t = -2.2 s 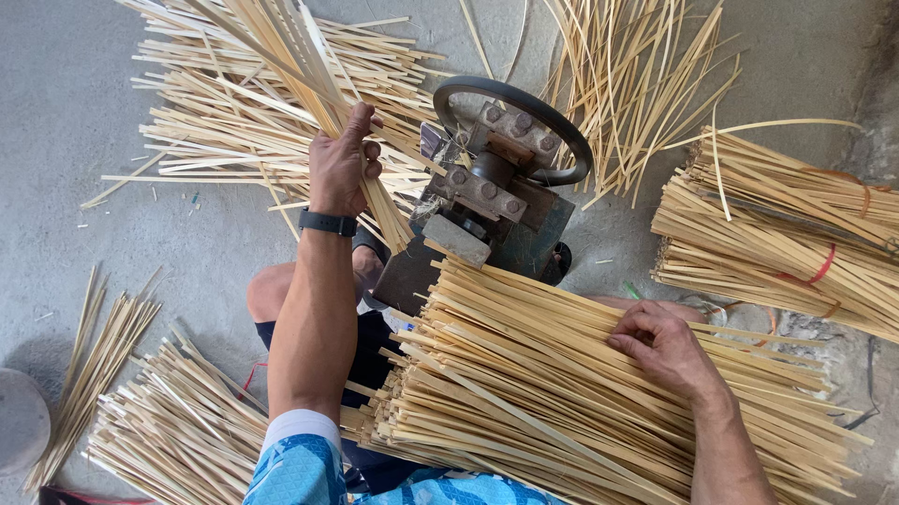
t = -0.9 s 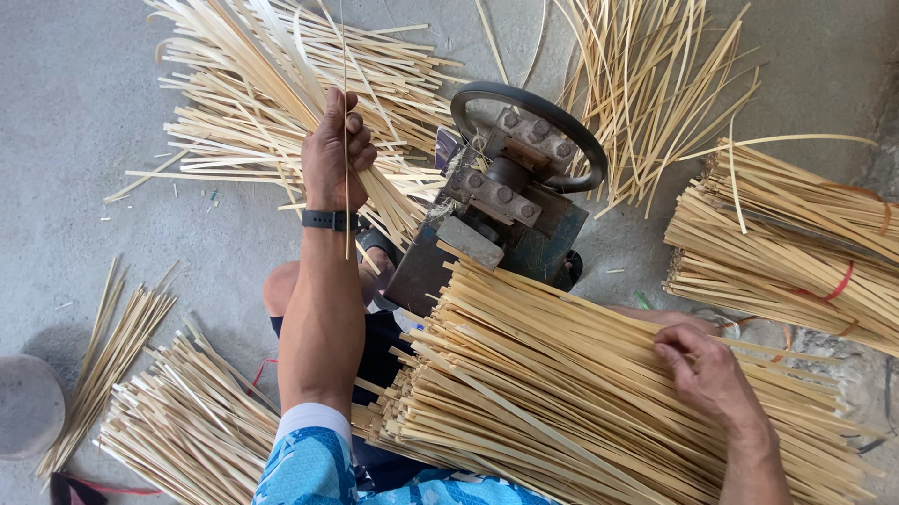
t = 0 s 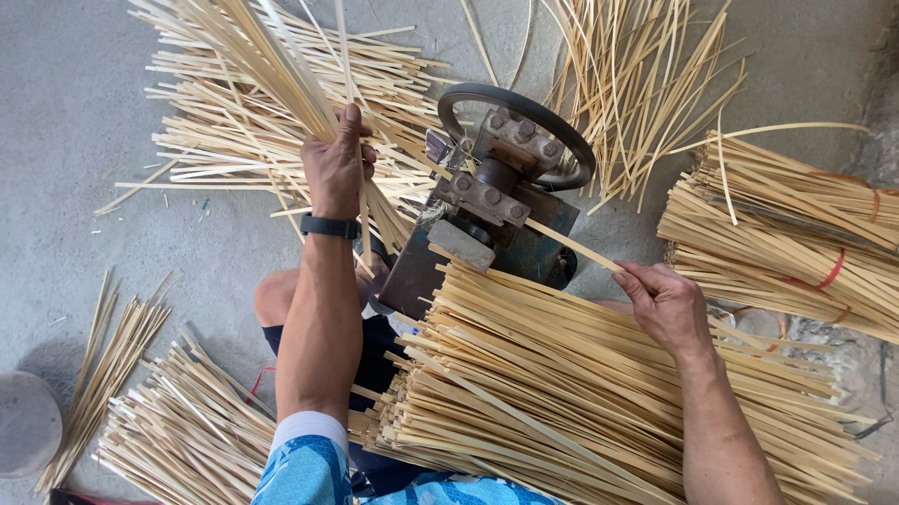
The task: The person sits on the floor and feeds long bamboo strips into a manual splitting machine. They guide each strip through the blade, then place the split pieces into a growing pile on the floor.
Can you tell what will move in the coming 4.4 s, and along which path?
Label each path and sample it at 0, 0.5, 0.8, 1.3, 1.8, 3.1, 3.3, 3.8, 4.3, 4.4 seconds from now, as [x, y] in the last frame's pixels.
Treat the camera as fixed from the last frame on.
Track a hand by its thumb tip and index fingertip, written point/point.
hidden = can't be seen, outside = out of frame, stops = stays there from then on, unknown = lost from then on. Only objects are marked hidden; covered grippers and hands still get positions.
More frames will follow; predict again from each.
bunch of split bamboo strips: [309, 107] [318, 95] [307, 82] [282, 74] [202, 163] [61, 183] [455, 143] [791, 144] hidden hidden
long bamboo strip: [541, 229] [313, 92] [229, 113] [185, 184] [156, 294] hidden hidden hidden hidden hidden
left hand: [350, 109]/[358, 123] [323, 105]/[354, 103] [329, 96]/[360, 88] [313, 103]/[356, 128] [242, 220]/[278, 239] [180, 234]/[205, 223] [447, 268]/[456, 258] [585, 412]/[572, 272] [400, 335]/[406, 291] [385, 320]/[392, 282]
right hand: [616, 277]/[618, 263] [623, 288]/[624, 281] [614, 282]/[614, 273] [481, 178]/[492, 123] [660, 28]/[684, 26] [404, 181]/[396, 88] [450, 226]/[435, 115] [810, 118]/[785, 101] [582, 250]/[582, 238] [573, 287]/[568, 269]

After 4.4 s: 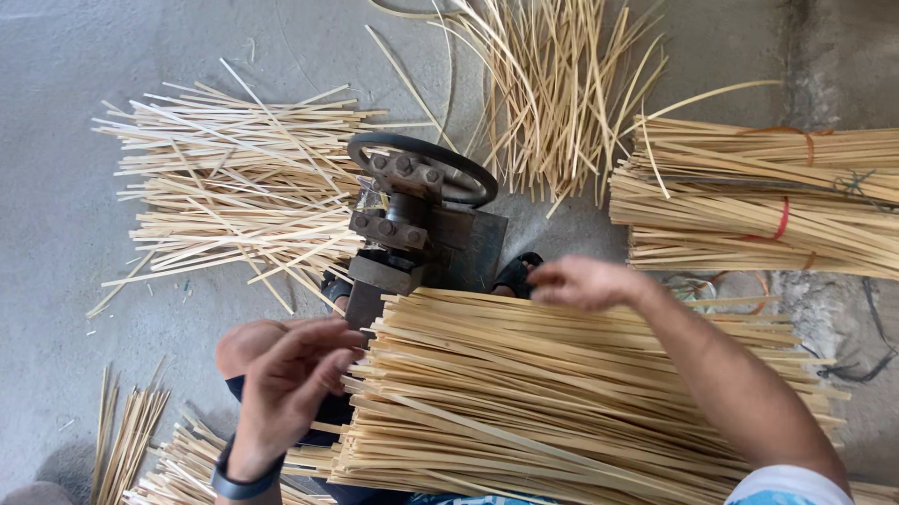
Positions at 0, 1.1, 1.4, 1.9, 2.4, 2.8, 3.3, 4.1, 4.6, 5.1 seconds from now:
bunch of split bamboo strips: hidden hidden hidden hidden [283, 190] [287, 183] [254, 187] [282, 190] [292, 189] [255, 189]
long bamboo strip: hidden [567, 265] [383, 209] [211, 175] hidden hidden hidden hidden hidden hidden
long bamboo strip: hidden hidden hidden [647, 308] [640, 292] [377, 209] [206, 169] hidden hidden hidden
long bamboo strip: hidden hidden hidden hidden hidden hidden [634, 319] [582, 274] [255, 165] hidden
long bamboo strip: hidden hidden hidden hidden hidden hidden hidden hidden [619, 318] [643, 282]
left hand: [343, 358]/[346, 321] [302, 174]/[308, 175] [321, 187]/[334, 178] [249, 179]/[266, 167] [306, 178]/[321, 188] [311, 175]/[325, 187] [267, 172]/[292, 174] [308, 180]/[319, 194] [307, 178]/[328, 179] [259, 181]/[289, 184]
right hand: [539, 294]/[535, 277] [549, 272]/[540, 256] [567, 291]/[575, 268] [600, 305]/[596, 302] [577, 281]/[575, 271] [579, 298]/[584, 275] [594, 318]/[596, 308] [556, 277]/[545, 263] [581, 318]/[585, 308] [596, 277]/[595, 266]

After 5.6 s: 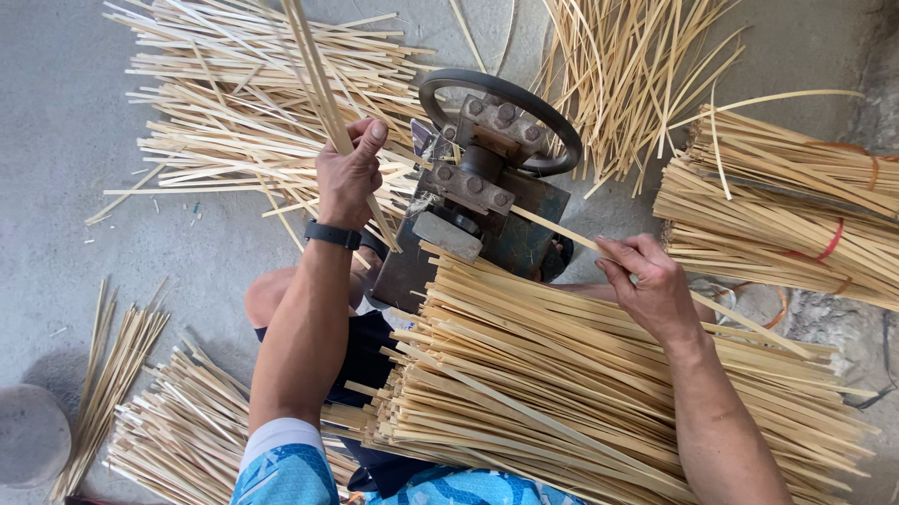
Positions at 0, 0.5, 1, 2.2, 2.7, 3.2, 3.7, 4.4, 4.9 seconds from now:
bunch of split bamboo strips: [334, 123] [331, 120] [272, 114] [328, 122] [293, 114] [275, 119] [307, 122] [328, 127] [268, 134]
long bamboo strip: [597, 248] [276, 85] hidden hidden hidden hidden hidden hidden hidden
long bamboo strip: hidden hidden [655, 313] [424, 166] [250, 83] hidden hidden hidden hidden
long bamboo strip: hidden hidden hidden hidden [661, 309] [681, 302] [699, 290] [395, 158] [166, 75]
long bamboo strip: hidden hidden hidden hidden hidden hidden hidden [651, 307] [688, 286]
left hand: [377, 127]/[378, 131] [350, 110]/[375, 118] [282, 107]/[313, 117] [346, 110]/[369, 123] [300, 96]/[328, 108] [266, 99]/[302, 114] [337, 110]/[348, 110] [376, 129]/[361, 137] [280, 113]/[296, 112]
right hand: [597, 265]/[598, 241] [613, 305]/[613, 299] [617, 315]/[617, 307] [615, 269]/[623, 247] [627, 305]/[627, 297] [657, 301]/[655, 291] [676, 281]/[681, 278] [610, 308]/[616, 293] [660, 281]/[663, 269]

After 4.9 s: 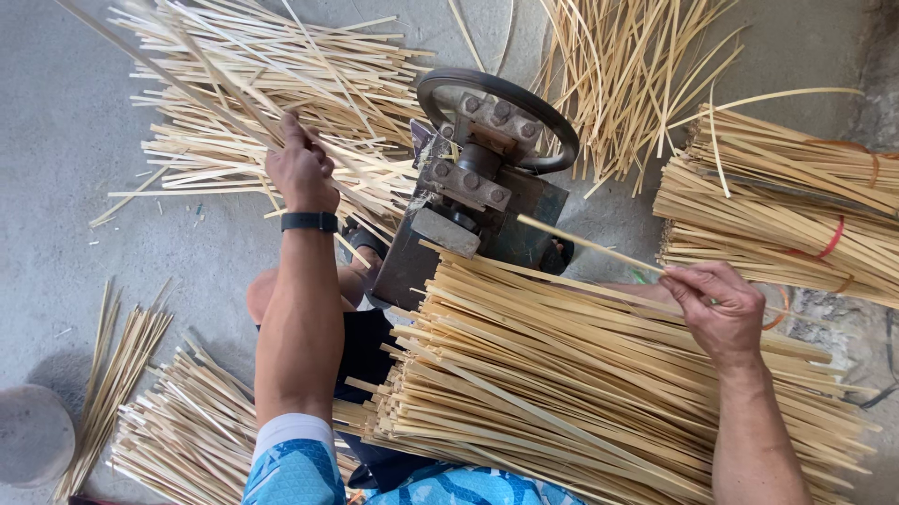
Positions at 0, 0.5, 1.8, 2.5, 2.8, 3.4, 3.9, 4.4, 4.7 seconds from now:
bunch of split bamboo strips: [274, 137] [282, 140] [244, 118] [189, 123] [298, 119] [334, 115] [263, 123] [337, 122] [340, 121]
long bamboo strip: [695, 285] [668, 272] hidden hidden hidden hidden hidden hidden hidden
long bamboo strip: hidden hidden hidden [703, 252] [612, 243] [299, 84] hidden hidden hidden
long bamboo strip: hidden hidden [617, 287] [617, 287] [617, 287] [636, 288] [708, 274] [425, 160] [345, 117]
left hand: [286, 116]/[301, 115] [289, 116]/[309, 113] [245, 78]/[284, 76] [209, 97]/[234, 91] [336, 112]/[337, 121] [352, 107]/[380, 121] [290, 100]/[301, 119] [377, 120]/[379, 127] [375, 114]/[379, 126]
right hand: [666, 280]/[669, 268] [624, 263]/[627, 253] [616, 247]/[623, 224] [656, 249]/[663, 235] [584, 243]/[591, 231] [614, 291]/[620, 281] [665, 267]/[674, 254] [629, 263]/[633, 246] [623, 314]/[628, 305]

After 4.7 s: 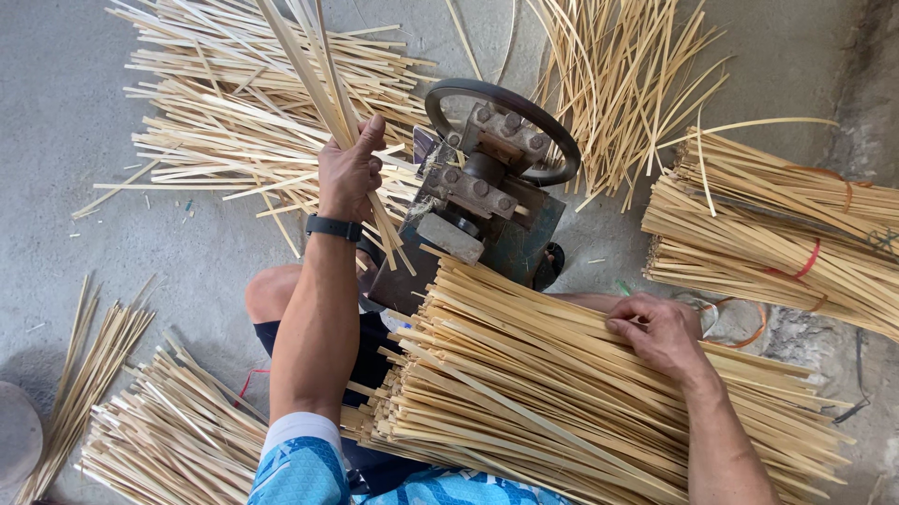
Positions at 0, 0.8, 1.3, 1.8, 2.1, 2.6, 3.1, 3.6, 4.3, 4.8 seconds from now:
bunch of split bamboo strips: [341, 123] [340, 125] [344, 120] [300, 111] [284, 114] [332, 125] stops
long bamboo strip: hidden [691, 303] [439, 174] [272, 88] hidden hidden hidden hidden hidden hidden
long bamboo strip: hidden hidden hidden [674, 317] [701, 313] [442, 181] hidden hidden hidden hidden
long bamboo strip: hidden hidden hidden hidden hidden hidden [717, 314] [609, 265] hidden hidden
long bamboo strip: hidden hidden hidden hidden hidden hidden hidden hidden [657, 322] [699, 305]
left hand: [377, 119]/[379, 130] [378, 118]/[379, 119] [376, 114]/[391, 130] [321, 103]/[347, 114] [299, 104]/[330, 112] [375, 124]/[370, 128] [357, 113]/[359, 127] stops
right hand: [608, 326]/[612, 318] [661, 294]/[665, 283] [617, 303]/[626, 282] [657, 318]/[647, 312] [669, 299]/[669, 294] [635, 282]/[638, 273] [690, 303]/[696, 318] [643, 278]/[664, 301] [632, 319]/[632, 314] [665, 294]/[667, 285]

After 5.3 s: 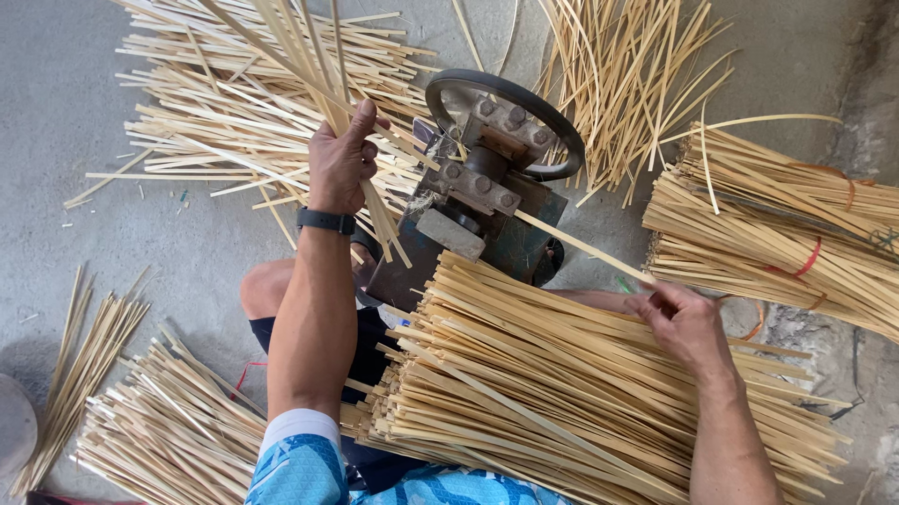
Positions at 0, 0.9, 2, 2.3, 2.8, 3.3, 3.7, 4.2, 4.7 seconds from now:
bunch of split bamboo strips: [334, 112] [295, 101] [295, 100] [271, 107] [321, 108] [321, 109] [327, 107] [337, 109] [299, 100]
long bamboo strip: hidden [704, 306] [268, 87] hidden hidden hidden hidden hidden hidden
long bamboo strip: hidden hidden [670, 329] [698, 312] [449, 173] hidden hidden hidden hidden
long bamboo strip: hidden hidden hidden hidden hidden [706, 315] [664, 288] [415, 153] [271, 80]
left hand: [366, 104]/[371, 114] [303, 90]/[331, 100] [308, 90]/[336, 102] [276, 89]/[304, 99] [359, 100]/[362, 108] [353, 96]/[358, 113] [360, 100]/[362, 112] [366, 102]/[377, 119] [313, 87]/[335, 97]
right hand: [630, 304]/[633, 290] [675, 301]/[677, 287] [650, 329]/[649, 318] [673, 306]/[671, 295] [624, 283]/[626, 263] [680, 308]/[682, 298] [634, 274]/[632, 272] [611, 305]/[615, 293] [657, 309]/[654, 300]

